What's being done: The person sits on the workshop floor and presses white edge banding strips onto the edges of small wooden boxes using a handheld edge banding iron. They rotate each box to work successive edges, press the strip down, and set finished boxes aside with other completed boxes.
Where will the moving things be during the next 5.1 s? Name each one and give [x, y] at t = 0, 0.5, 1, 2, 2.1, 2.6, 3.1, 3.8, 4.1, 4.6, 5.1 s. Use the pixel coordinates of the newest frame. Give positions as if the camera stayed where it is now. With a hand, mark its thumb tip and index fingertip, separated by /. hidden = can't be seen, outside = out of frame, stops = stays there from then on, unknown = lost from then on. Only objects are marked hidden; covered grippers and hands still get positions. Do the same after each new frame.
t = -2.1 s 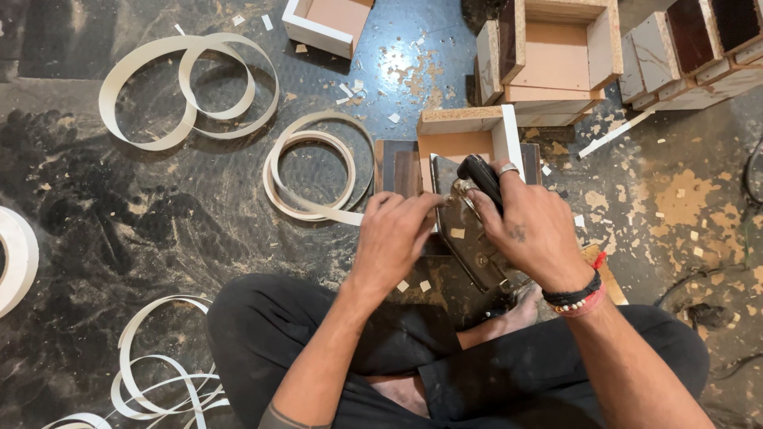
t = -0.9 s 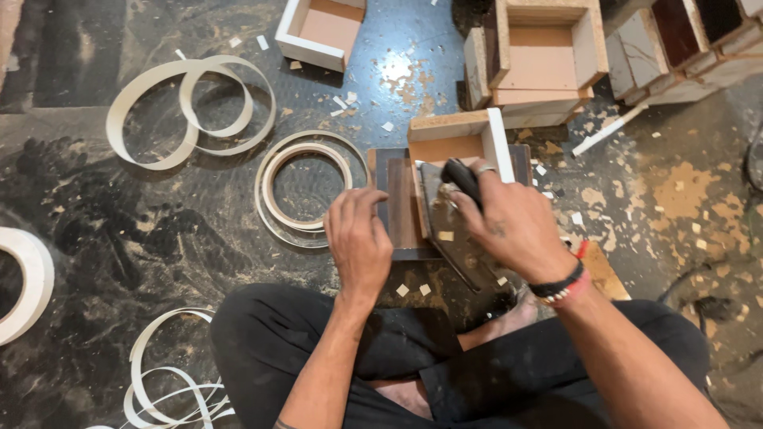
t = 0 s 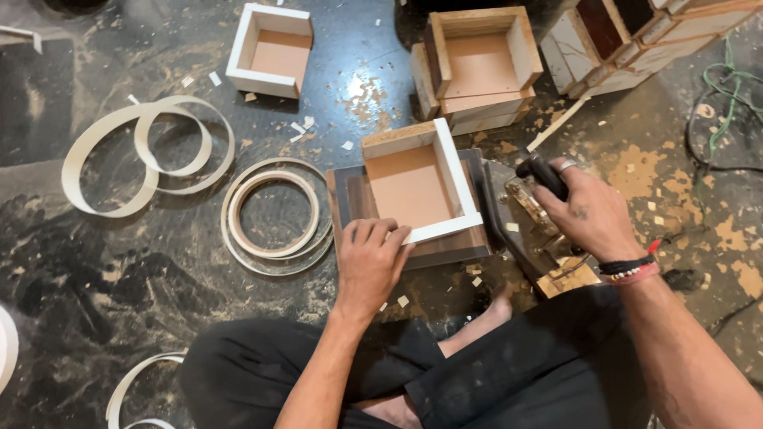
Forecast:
black-handled metal iron: [531, 220] [557, 251] [566, 246] stops
left hand: [411, 246]/[406, 230] [406, 245]/[405, 230] [391, 221]/[383, 210] [451, 256]/[439, 208] [430, 256]/[418, 215] [417, 251]/[415, 218] [415, 252]/[418, 219] [414, 244]/[420, 218] [411, 246]/[421, 220] [399, 254]/[397, 237] [396, 251]/[393, 232]
right hand: [537, 189]/[546, 170] [551, 236]/[556, 217] [397, 192]/[398, 177] [453, 151]/[466, 127] [458, 148]/[464, 126] [471, 151]/[460, 151] [489, 219]/[484, 221] [473, 213]/[478, 208] [469, 218]/[483, 191] [420, 204]/[418, 157] [356, 255]/[350, 200]

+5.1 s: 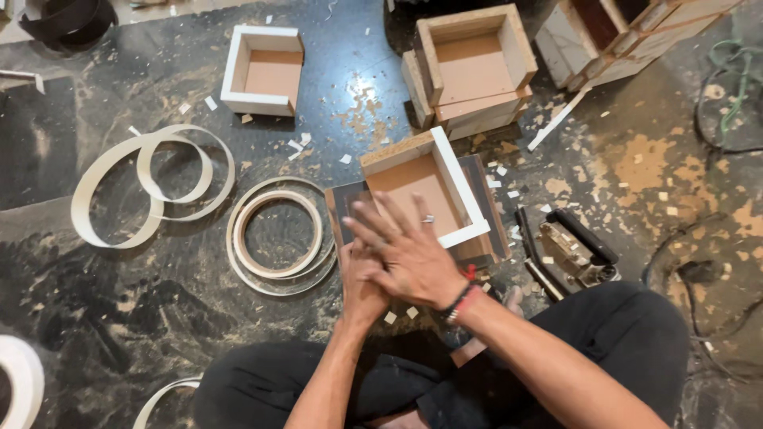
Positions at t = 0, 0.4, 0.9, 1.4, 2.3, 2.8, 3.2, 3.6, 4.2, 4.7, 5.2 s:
black-handled metal iron: [569, 253] [569, 253] [569, 253] [569, 253] [569, 253] [569, 253] [569, 253] [569, 253] [568, 250] [548, 229] [491, 226]
small wooden box with white edging: [422, 194] [409, 211] [431, 196] [422, 196] [413, 192] [416, 190] [415, 190] [414, 189] [417, 189] [414, 190] [411, 191]
left hand: [400, 264]/[396, 245] [437, 282]/[418, 269] [353, 237]/[357, 232] [321, 267]/[321, 262] [412, 258]/[412, 242] [407, 258]/[403, 238] [418, 257]/[409, 235] [427, 251]/[431, 236] stops
right hand: [360, 274]/[350, 220] [472, 239]/[509, 185] [486, 180]/[467, 126] [418, 245]/[419, 216] [454, 248]/[454, 233] [473, 236]/[473, 216] [473, 234]/[469, 216] [472, 234]/[468, 216] [555, 223]/[562, 218] [557, 196]/[560, 185] [489, 187]/[502, 167]

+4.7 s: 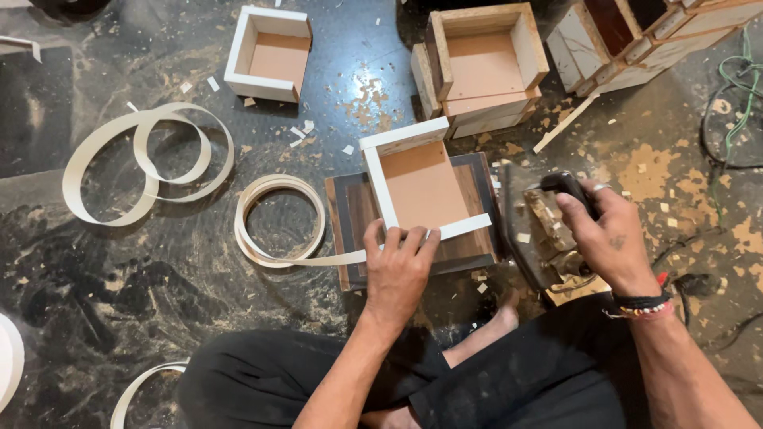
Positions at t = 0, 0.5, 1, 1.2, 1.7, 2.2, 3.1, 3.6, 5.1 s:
black-handled metal iron: [551, 231] [494, 224] [439, 238] [438, 237] [498, 219] [452, 236] [428, 244] [421, 242] [420, 245]
left hand: [425, 250]/[432, 229] [424, 250]/[434, 232] [391, 245]/[384, 240] [396, 249]/[386, 238] [402, 254]/[402, 231] [402, 255]/[399, 223] [389, 241]/[383, 243] [388, 240]/[383, 243] [352, 257]/[353, 243]
right hand: [562, 198]/[565, 188] [494, 185]/[509, 166] [433, 195]/[452, 176] [432, 198]/[450, 175] [500, 173]/[521, 156] [448, 195]/[467, 173] [424, 202]/[440, 181] [419, 199]/[431, 178] [410, 205]/[432, 185]

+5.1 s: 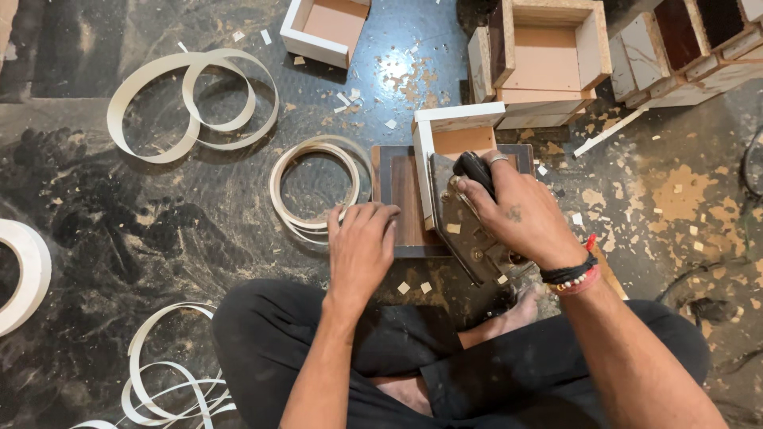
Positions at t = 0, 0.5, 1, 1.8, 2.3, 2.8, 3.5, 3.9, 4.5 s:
black-handled metal iron: [472, 218] [474, 218] [473, 219] [549, 221] [592, 250] [606, 264] stops
left hand: [391, 224]/[394, 212] [401, 226]/[403, 216] [399, 229]/[402, 215] [454, 234]/[453, 209] [453, 225]/[452, 209] [454, 172]/[454, 137] [455, 178]/[456, 154] [465, 181]/[462, 172] [466, 181]/[463, 179]
right hand: [463, 181]/[485, 166] [460, 183]/[483, 182] [462, 183]/[481, 185] [553, 178]/[570, 168] [587, 226]/[595, 213] [499, 174]/[505, 174] [509, 136]/[487, 167] [530, 181]/[519, 192] [521, 197]/[512, 208]

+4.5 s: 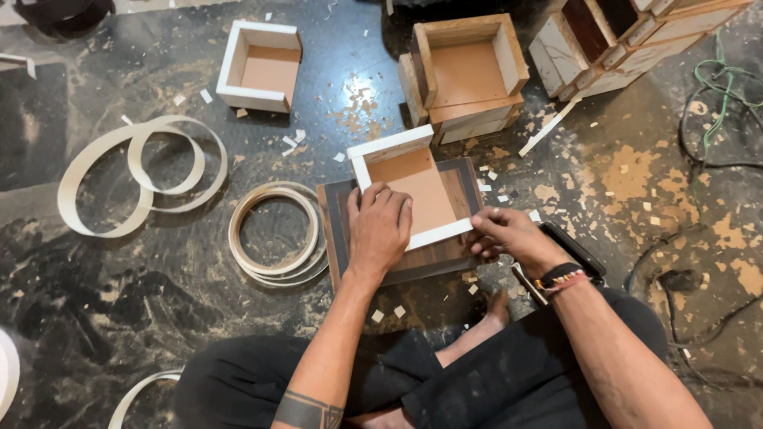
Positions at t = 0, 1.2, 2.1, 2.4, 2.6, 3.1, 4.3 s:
left hand: [410, 204]/[409, 202] [412, 206]/[408, 207] [429, 216]/[440, 201] [442, 243]/[461, 223] [442, 245]/[460, 224] [440, 248]/[461, 229] [423, 248]/[451, 222]
right hand: [462, 211]/[458, 222] [458, 220]/[468, 219] [466, 209]/[462, 212] [467, 214]/[462, 219] [466, 217]/[461, 217] [466, 215]/[463, 215] [471, 244]/[474, 228]

